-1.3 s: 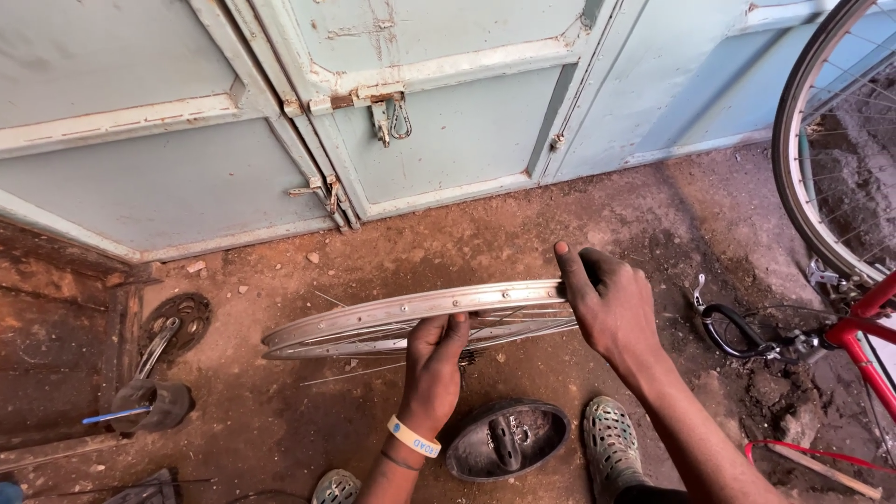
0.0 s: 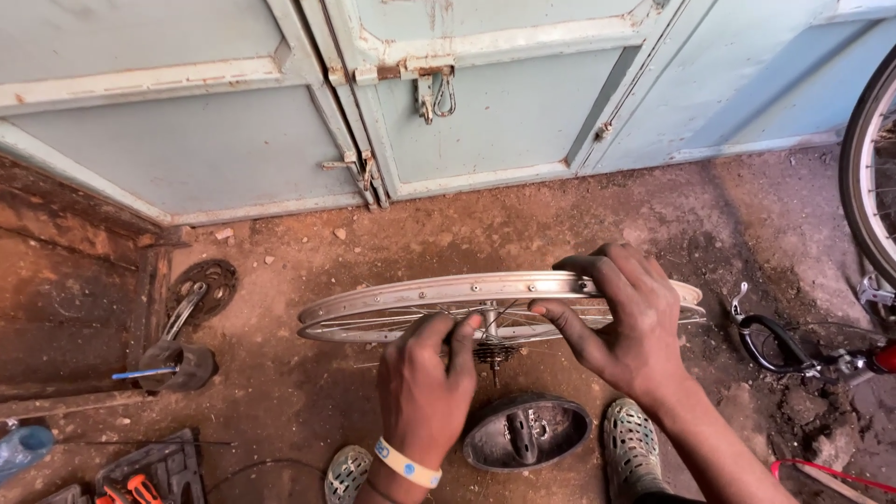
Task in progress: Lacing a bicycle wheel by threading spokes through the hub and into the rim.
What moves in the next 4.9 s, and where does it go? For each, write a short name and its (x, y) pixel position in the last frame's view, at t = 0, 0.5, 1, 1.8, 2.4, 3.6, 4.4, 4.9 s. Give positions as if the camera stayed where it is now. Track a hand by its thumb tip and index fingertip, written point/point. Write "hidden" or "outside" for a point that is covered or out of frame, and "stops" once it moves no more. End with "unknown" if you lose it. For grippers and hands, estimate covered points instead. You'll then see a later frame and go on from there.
silver spoked bicycle wheel without tire: (493, 308) (468, 335) (452, 323) (472, 356) (481, 359) (480, 357) (462, 341) (458, 371)
left hand: (472, 319)/(470, 338) (458, 337)/(458, 297) (405, 343)/(394, 312) (433, 363)/(437, 330) (450, 366)/(454, 332) (449, 359)/(445, 326) (462, 358)/(469, 358) (456, 408)/(453, 411)
right hand: (538, 305)/(561, 271) (572, 378)/(588, 359) (520, 383)/(532, 352) (502, 391)/(506, 395) (504, 392)/(494, 397) (514, 381)/(505, 388) (520, 364)/(506, 370) (538, 382)/(523, 377)

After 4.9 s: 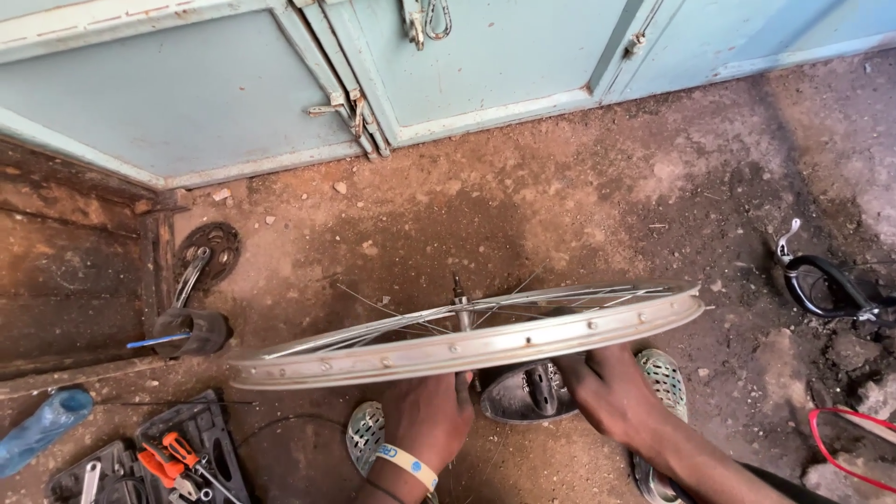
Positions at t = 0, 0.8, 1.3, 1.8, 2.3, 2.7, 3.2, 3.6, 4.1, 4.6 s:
silver spoked bicycle wheel without tire: (466, 336) (486, 364) (491, 335) (497, 370) (494, 370) (499, 380) stops
left hand: (465, 374)/(463, 377) (488, 386)/(497, 376) (469, 370)/(488, 342) (500, 395)/(499, 376) (507, 405)/(504, 384) (502, 418)/(501, 386) (503, 426)/(503, 394) (508, 427)/(498, 385) (507, 431)/(495, 379) (501, 425)/(492, 383)
right hand: (555, 348)/(538, 341) (558, 367)/(543, 372) (563, 363)/(546, 370) (551, 394)/(541, 390) (535, 411)/(513, 375) (544, 450)/(525, 386) (541, 454)/(517, 390) (543, 451)/(522, 387) stops

